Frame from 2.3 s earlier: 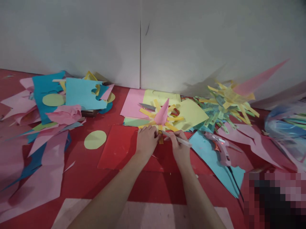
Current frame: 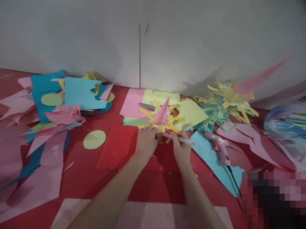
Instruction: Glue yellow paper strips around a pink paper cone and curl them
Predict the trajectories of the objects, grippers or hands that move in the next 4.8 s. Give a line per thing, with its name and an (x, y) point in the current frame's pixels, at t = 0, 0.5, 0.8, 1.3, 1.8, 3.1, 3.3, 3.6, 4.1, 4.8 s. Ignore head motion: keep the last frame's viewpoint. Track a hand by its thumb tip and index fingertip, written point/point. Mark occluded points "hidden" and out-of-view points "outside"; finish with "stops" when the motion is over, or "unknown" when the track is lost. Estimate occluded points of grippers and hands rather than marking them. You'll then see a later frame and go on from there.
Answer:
left hand: (160, 137)/(156, 139) (161, 135)/(156, 138) (162, 135)/(156, 138) (161, 136)/(157, 138) (151, 125)/(155, 130) (153, 126)/(157, 130) stops
right hand: (173, 132)/(175, 139) (175, 132)/(177, 138) (174, 132)/(176, 138) (183, 130)/(180, 130) (179, 130)/(179, 137) (172, 132)/(174, 138) stops

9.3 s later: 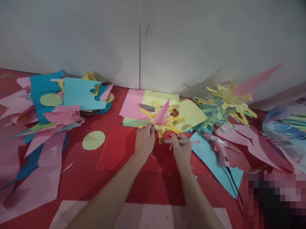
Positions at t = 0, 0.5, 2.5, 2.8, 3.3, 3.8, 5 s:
white pen: (181, 141) (189, 144) hidden (187, 143) (183, 143) (183, 143) (180, 143)
left hand: (153, 127)/(156, 132) (153, 127)/(156, 131) (162, 133)/(166, 132) (158, 129)/(162, 133) (162, 130)/(165, 122) (166, 134)/(169, 124) (142, 130)/(145, 118)
right hand: (173, 134)/(176, 143) (188, 132)/(185, 129) unknown

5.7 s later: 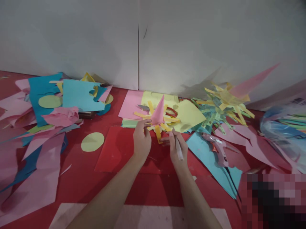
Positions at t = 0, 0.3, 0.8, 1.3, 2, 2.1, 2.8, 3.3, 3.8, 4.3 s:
white pen: (178, 146) (177, 147) (176, 147) (187, 146) (174, 139) stops
left hand: (145, 131)/(151, 123) (144, 130)/(148, 121) (145, 131)/(149, 122) (156, 147)/(158, 149) (158, 149)/(162, 155) (159, 149)/(162, 156) (160, 149)/(162, 155) stops
right hand: (170, 134)/(167, 134) (167, 135)/(165, 134) (166, 136)/(163, 138) (184, 134)/(175, 131) (169, 134)/(168, 137) stops

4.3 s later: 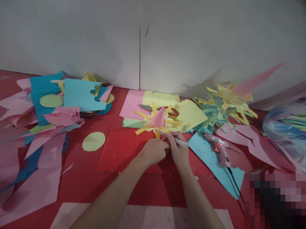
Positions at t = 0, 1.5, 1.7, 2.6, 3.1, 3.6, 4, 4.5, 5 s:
left hand: (163, 149)/(165, 154) (163, 150)/(164, 156) (163, 150)/(165, 156) (162, 149)/(163, 156) (156, 144)/(156, 146) (143, 134)/(151, 131) (144, 134)/(153, 131) stops
right hand: (169, 135)/(169, 138) (172, 135)/(171, 140) (172, 134)/(172, 140) (180, 133)/(173, 134) (174, 133)/(173, 137) (175, 132)/(175, 138) (173, 132)/(176, 139) stops

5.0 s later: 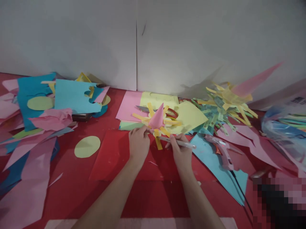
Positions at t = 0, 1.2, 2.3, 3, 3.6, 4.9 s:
left hand: (144, 136)/(153, 135) (145, 134)/(152, 134) (139, 134)/(142, 126) (142, 133)/(149, 122) (144, 129)/(148, 121) (147, 140)/(155, 135)
right hand: (171, 135)/(174, 142) (179, 135)/(178, 143) (174, 135)/(176, 143) (175, 135)/(176, 143) (175, 134)/(177, 143) (173, 136)/(175, 145)

